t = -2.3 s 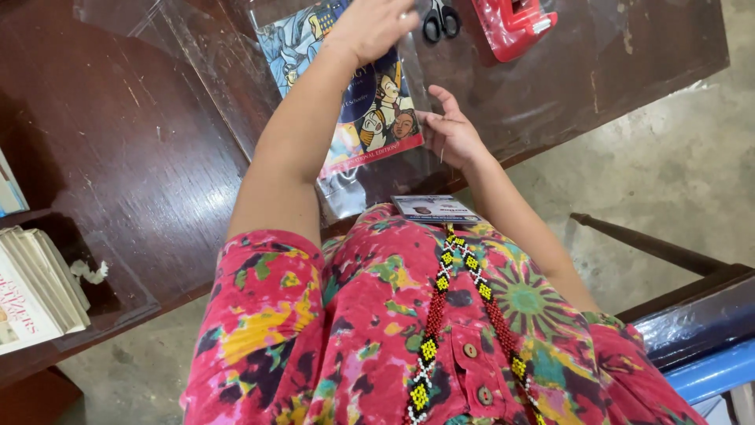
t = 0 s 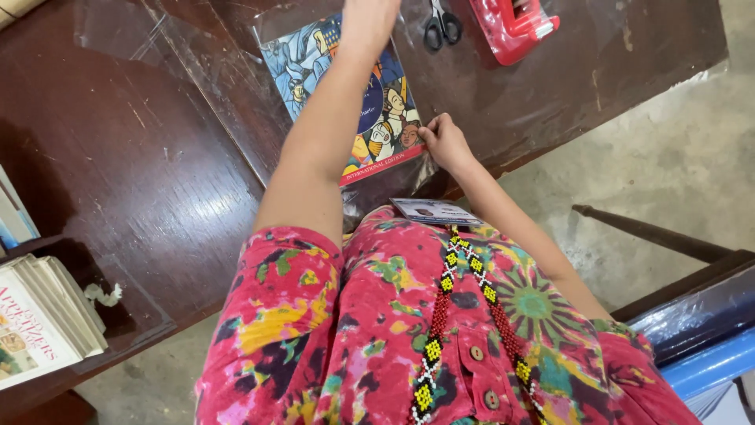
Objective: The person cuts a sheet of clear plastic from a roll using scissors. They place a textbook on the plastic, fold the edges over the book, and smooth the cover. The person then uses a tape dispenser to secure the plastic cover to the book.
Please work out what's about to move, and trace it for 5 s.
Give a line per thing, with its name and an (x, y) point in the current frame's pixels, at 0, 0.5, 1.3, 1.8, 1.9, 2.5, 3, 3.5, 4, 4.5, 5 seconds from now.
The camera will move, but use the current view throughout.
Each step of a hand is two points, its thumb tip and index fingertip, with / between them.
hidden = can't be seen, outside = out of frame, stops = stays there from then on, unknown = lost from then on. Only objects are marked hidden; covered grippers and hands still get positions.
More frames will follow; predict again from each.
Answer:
blue sociology textbook: (342, 97) (337, 97) (337, 99) (338, 101) (338, 103) (345, 106) (344, 111) (347, 109) (342, 111) (341, 116) (339, 110)
clear plastic sheet: (342, 99) (338, 101) (339, 103) (337, 109) (334, 111) (337, 115) (330, 125) (331, 128) (323, 130) (332, 128) (342, 116)
strip of clear tape: hidden hidden hidden hidden hidden (530, 26) (521, 53) (367, 82) (322, 87) hidden hidden
right hand: (419, 130)/(432, 129) (414, 128)/(424, 111) (414, 165)/(417, 125) (429, 136)/(431, 121) (477, 88)/(479, 79) (534, 25)/(533, 32) (521, 60)/(518, 68) (378, 101)/(367, 85) (329, 107)/(317, 66) (401, 97)/(407, 79) (436, 119)/(433, 108)

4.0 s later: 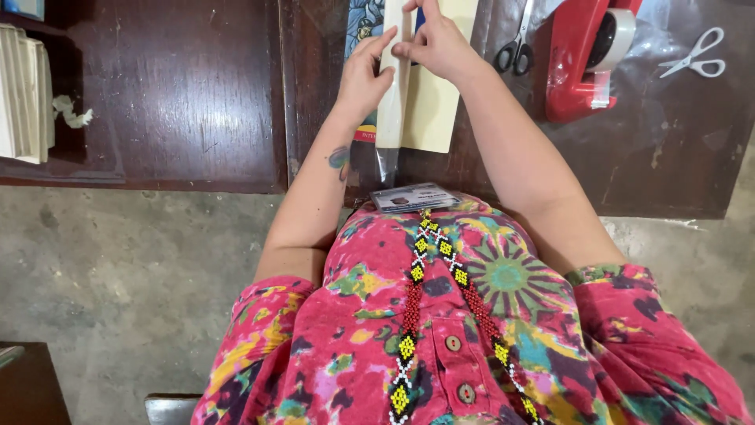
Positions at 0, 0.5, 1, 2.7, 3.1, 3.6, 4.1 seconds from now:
blue sociology textbook: (407, 61) (404, 66) (401, 65) (396, 24) (374, 64) stops
clear plastic sheet: (380, 68) (389, 71) (400, 71) (398, 30) (376, 66) stops
left hand: (390, 70)/(396, 27) (434, 78)/(444, 34) (463, 104)/(469, 69) (394, 36)/(367, 2) (390, 138)/(394, 131) (358, 109)/(363, 82) (351, 132)/(359, 94)
right hand: (397, 51)/(409, 6) (463, 85)/(477, 73) (481, 123)/(484, 111) (380, 32)/(371, 24) (398, 146)/(381, 132) (379, 144)/(384, 139) (393, 143)/(392, 110)

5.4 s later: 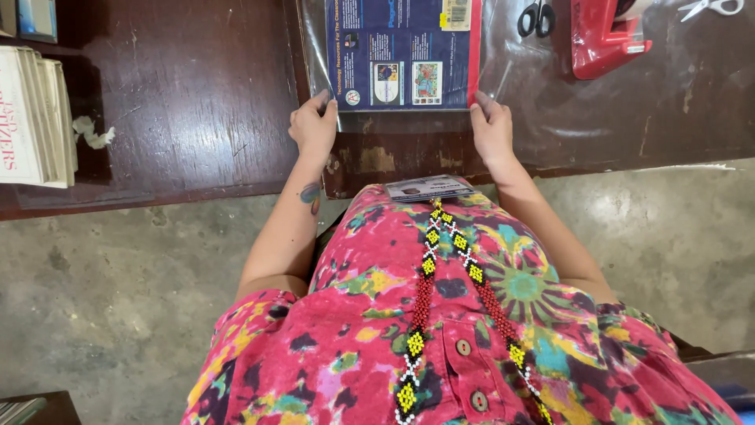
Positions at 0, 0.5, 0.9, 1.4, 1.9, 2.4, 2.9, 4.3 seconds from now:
clear plastic sheet: (406, 50) (407, 49) (410, 38) (416, 24) (418, 20) (416, 14) (409, 25) (408, 50)
left hand: (333, 103)/(327, 94) (325, 96)/(328, 86) (333, 93)/(333, 88) (373, 73)/(364, 48) (383, 46)/(386, 35) (380, 33)/(384, 26) (377, 73)/(380, 66) (327, 108)/(321, 94)
right hand: (474, 107)/(478, 94) (483, 99)/(483, 87) (498, 96)/(499, 79) (511, 67)/(516, 51) (462, 72)/(471, 44) (444, 47)/(445, 45) (434, 69)/(425, 70) (478, 103)/(477, 102)

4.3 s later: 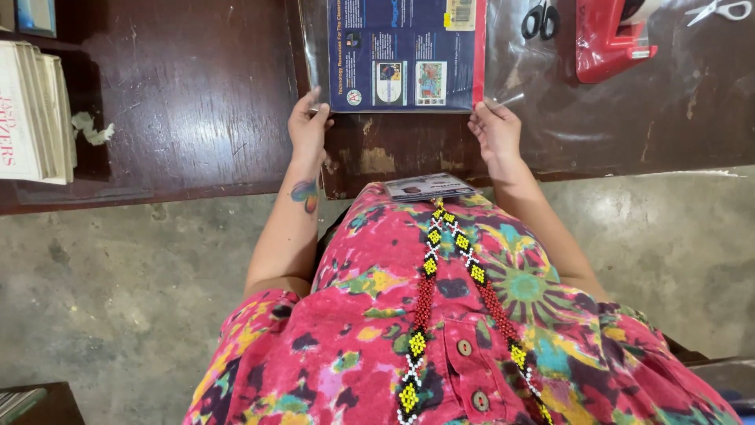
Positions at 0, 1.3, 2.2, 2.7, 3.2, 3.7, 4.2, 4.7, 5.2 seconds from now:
clear plastic sheet: (408, 47) (404, 45) (407, 45) (407, 44) (411, 50) (419, 47) (420, 50) (421, 48) (405, 29)
strip of clear tape: hidden hidden hidden hidden hidden (636, 33) (627, 67) (563, 92) (446, 38)
left hand: (325, 105)/(320, 90) (340, 126)/(349, 105) (368, 136)/(382, 102) (362, 147)/(362, 110) (416, 118)/(421, 109) (430, 111)/(433, 102) (429, 112)/(433, 101) (423, 108)/(428, 89) (389, 41)/(414, 25)
right hand: (478, 102)/(477, 101) (460, 125)/(437, 108) (415, 146)/(412, 111) (449, 135)/(453, 103) (632, 61)/(638, 58) (638, 38)/(635, 43) (630, 69)/(624, 83) (571, 88)/(566, 90) (432, 61)/(457, 21)

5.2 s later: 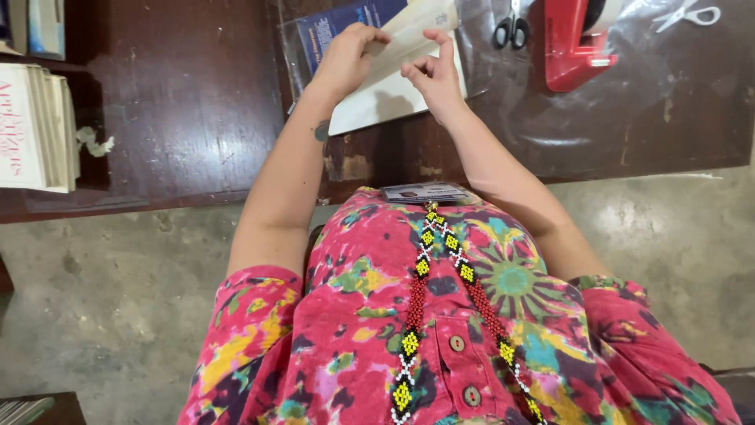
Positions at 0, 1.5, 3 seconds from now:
clear plastic sheet: (375, 41) (384, 58) (382, 60)
left hand: (361, 53)/(383, 38) (402, 134)/(417, 101) (448, 108)/(457, 91)
right hand: (403, 71)/(425, 33) (505, 84)/(509, 87) (601, 57)/(614, 48)

